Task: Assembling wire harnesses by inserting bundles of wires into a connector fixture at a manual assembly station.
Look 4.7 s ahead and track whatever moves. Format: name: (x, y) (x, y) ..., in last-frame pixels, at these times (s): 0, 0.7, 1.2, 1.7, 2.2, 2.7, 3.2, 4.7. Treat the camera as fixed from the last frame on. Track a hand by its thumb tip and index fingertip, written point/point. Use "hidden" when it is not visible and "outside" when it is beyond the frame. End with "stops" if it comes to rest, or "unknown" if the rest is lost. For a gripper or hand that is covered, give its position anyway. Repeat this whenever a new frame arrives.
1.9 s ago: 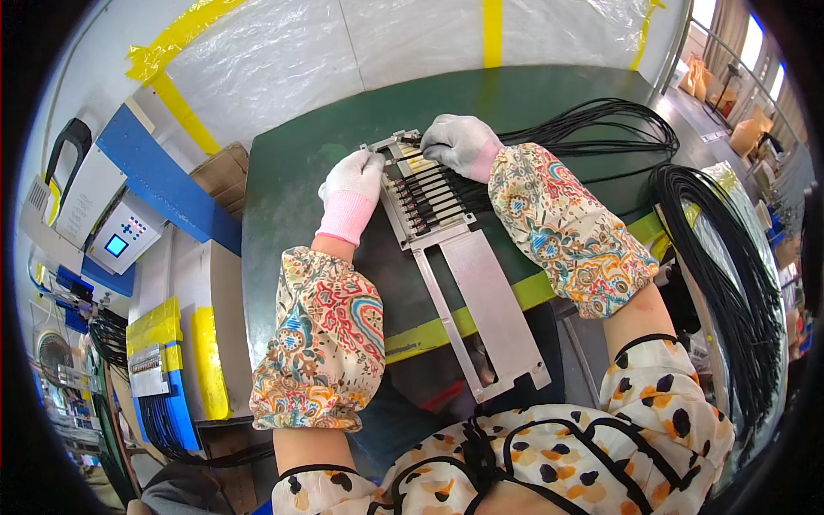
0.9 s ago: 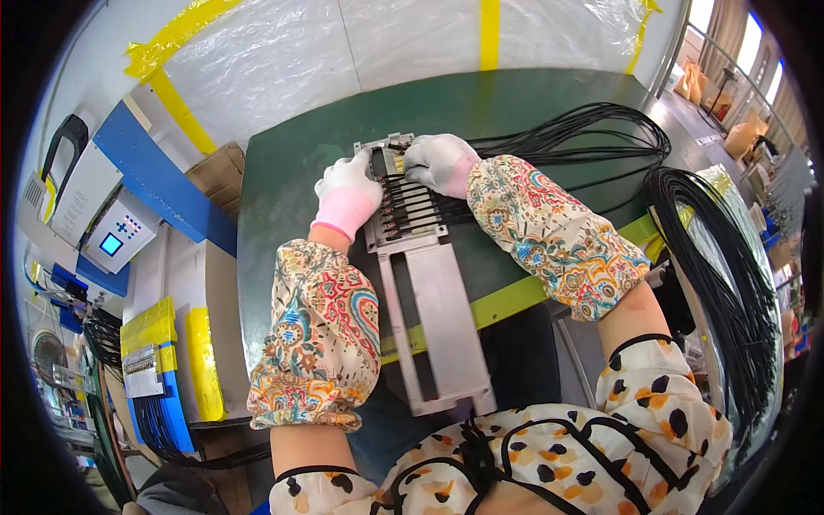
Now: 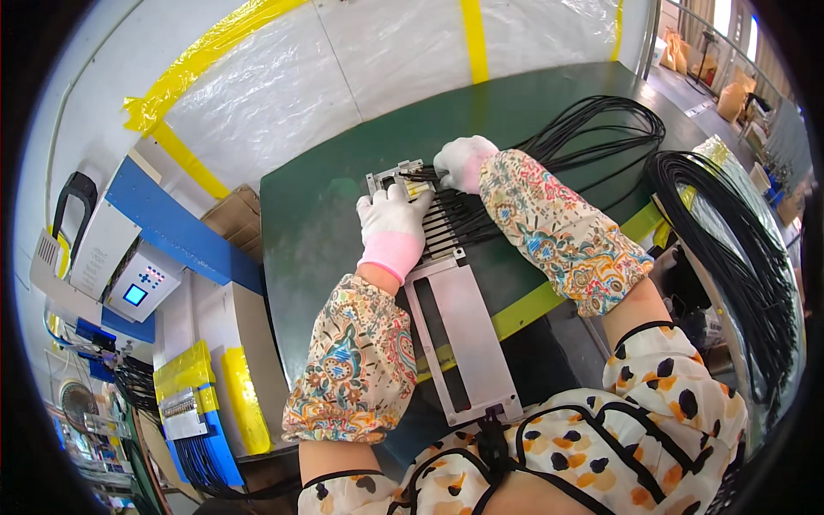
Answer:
left hand: (407, 215)/(428, 193) (397, 187)/(389, 190) (364, 185)/(364, 188) (360, 200)/(373, 189) (384, 206)/(402, 197) (398, 202)/(410, 190) (386, 188)/(381, 193) (382, 181)/(383, 191)
right hand: (450, 184)/(450, 177) (420, 197)/(413, 184) (426, 182)/(423, 175) (427, 184)/(426, 181) (426, 186)/(425, 184) (436, 181)/(432, 178) (420, 193)/(412, 182) (405, 193)/(400, 181)

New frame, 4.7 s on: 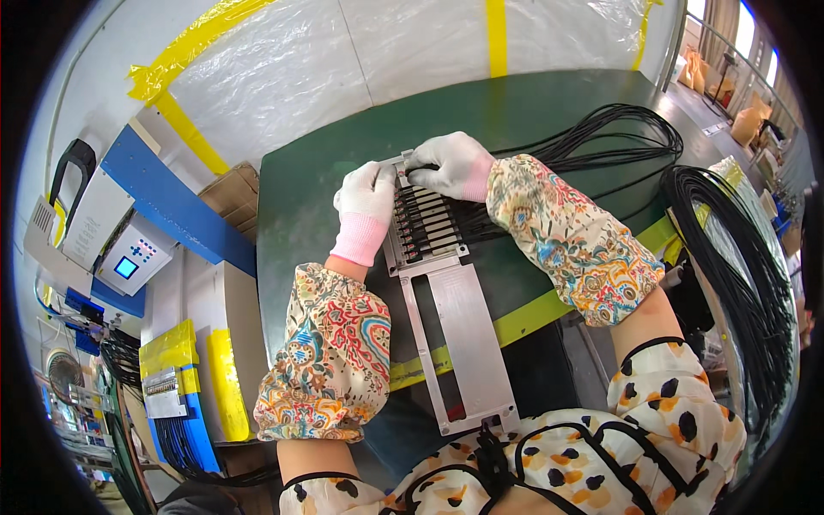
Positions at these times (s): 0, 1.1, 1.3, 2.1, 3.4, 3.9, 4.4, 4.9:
left hand: (387, 168)/(388, 179) (379, 188)/(396, 175) (388, 196)/(404, 181) (405, 188)/(415, 175) (374, 180)/(389, 169) (400, 184)/(414, 175) (395, 169)/(390, 167) (388, 161)/(387, 169)
right hand: (411, 182)/(406, 169) (422, 174)/(418, 168) (438, 170)/(442, 167) (446, 154)/(446, 149) (430, 164)/(427, 161) (453, 156)/(452, 151) (439, 167)/(433, 159) (413, 165)/(411, 158)

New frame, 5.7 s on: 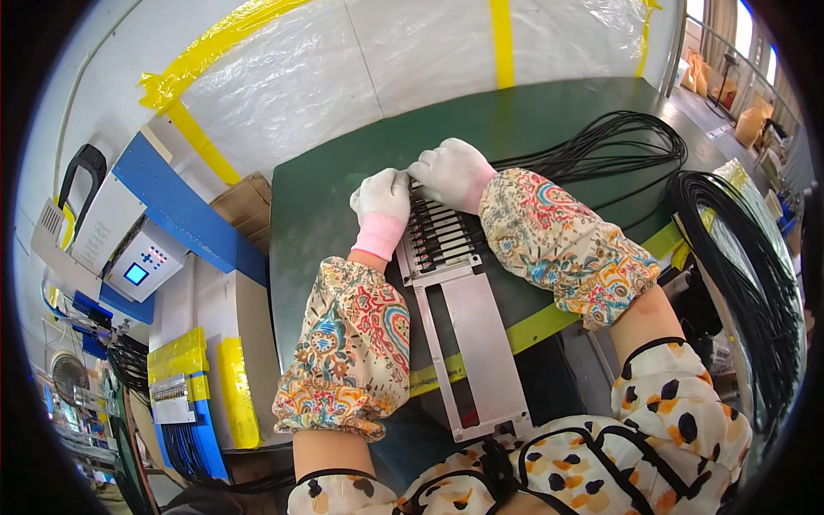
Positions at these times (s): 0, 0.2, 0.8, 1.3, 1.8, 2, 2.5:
left hand: (403, 174)/(401, 185) (402, 175)/(400, 187) (398, 175)/(396, 186) (397, 172)/(395, 180) (398, 171)/(398, 184) (396, 172)/(396, 183) (373, 185)/(380, 181)
right hand: (424, 180)/(423, 175) (426, 181)/(426, 180) (425, 179)/(425, 175) (428, 175)/(429, 172) (426, 179)/(423, 170) (424, 181)/(419, 169) (446, 171)/(441, 168)

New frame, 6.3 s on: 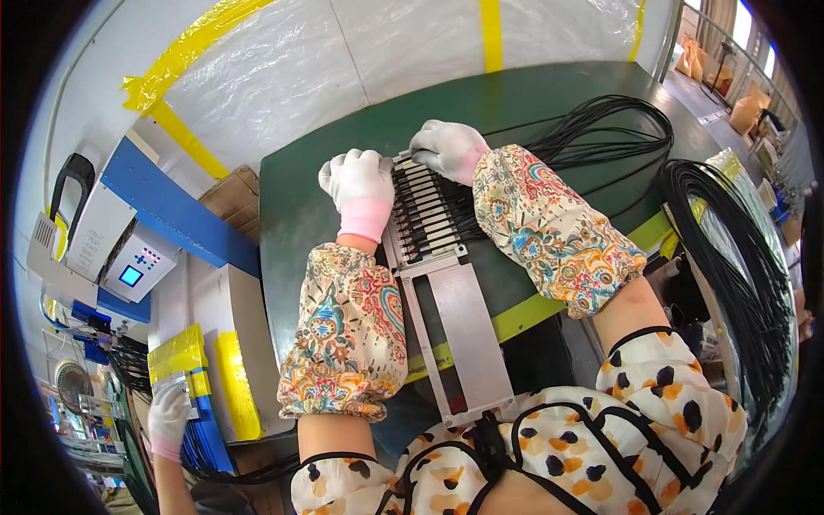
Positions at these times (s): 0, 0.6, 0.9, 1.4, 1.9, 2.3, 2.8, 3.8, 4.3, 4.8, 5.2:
hinged metal connector fixture: (427, 236) (429, 238) (427, 237) (424, 237) (428, 233) (442, 244) (427, 196) (405, 187) (348, 189) (348, 184) (342, 189)
looped bundle of black cables: (560, 142) (558, 143) (556, 142) (561, 138) (548, 158) (548, 158) (548, 158) (539, 155) (407, 350) (436, 340) (436, 340)
left hand: (383, 159)/(374, 165) (359, 171)/(371, 162) (365, 169)/(378, 161) (383, 177)/(401, 164) (398, 173)/(411, 155) (400, 220)/(426, 212) (330, 214)/(339, 197) (465, 238)/(461, 200) (299, 232)/(302, 206) stops
right hand: (416, 158)/(414, 150) (414, 155)/(411, 151) (411, 158)/(409, 157) (442, 155)/(436, 152) (514, 319)/(484, 319) (513, 392)/(493, 389) (406, 90)/(401, 72) (544, 145)/(542, 139) (488, 403)/(450, 358) (649, 171)/(654, 170) (693, 155)/(689, 154)

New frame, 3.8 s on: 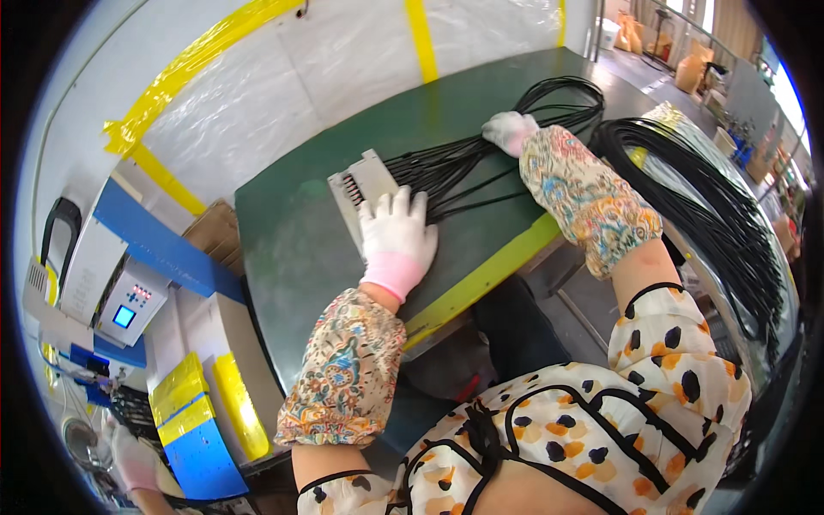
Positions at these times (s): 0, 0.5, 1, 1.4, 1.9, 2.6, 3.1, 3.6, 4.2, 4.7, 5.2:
hinged metal connector fixture: (368, 193) (335, 202) stops
looped bundle of black cables: (483, 147) (398, 335) (423, 327) stops
left hand: (427, 225)/(417, 193) (280, 251)/(279, 226) (274, 253)/(272, 229) (277, 254)/(274, 228) stops
right hand: (486, 137)/(484, 132) (478, 363)/(432, 324) (589, 139)/(593, 137) (626, 115)/(622, 115) (640, 129)/(632, 121) (635, 130)/(628, 126) (584, 145)/(600, 138) (627, 130)/(623, 128) (627, 130)/(624, 129) (618, 140)/(616, 124) (618, 138)/(615, 127)

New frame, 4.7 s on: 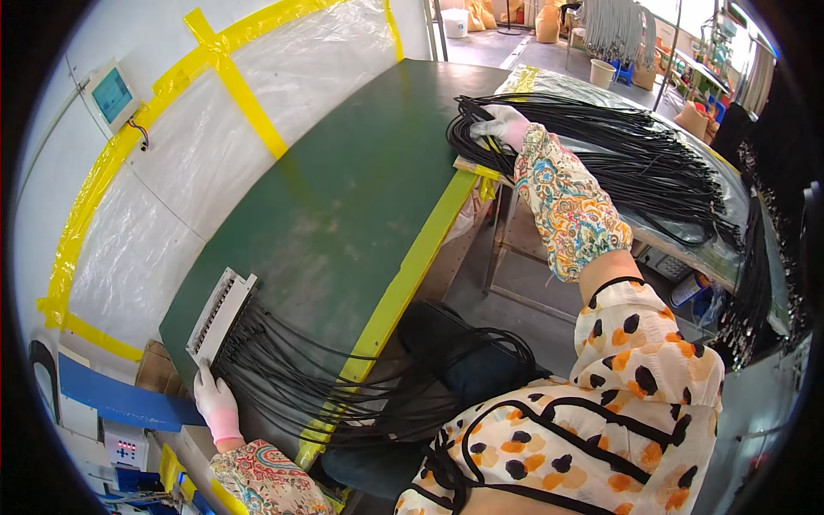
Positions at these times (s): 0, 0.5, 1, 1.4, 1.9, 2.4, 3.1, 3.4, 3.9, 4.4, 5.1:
looped bundle of black cables: (561, 112) (562, 112) (518, 81) (561, 53) (483, 81) (498, 228) (378, 249) (364, 258) (362, 257) (376, 248) (380, 246)
single black cable: hidden hidden hidden hidden hidden hidden (479, 230) (476, 201) (480, 241) (447, 224) hidden
right hand: (474, 132)/(466, 116) (471, 131)/(464, 120) (493, 57)/(490, 63) outside outside/(273, 18) unknown

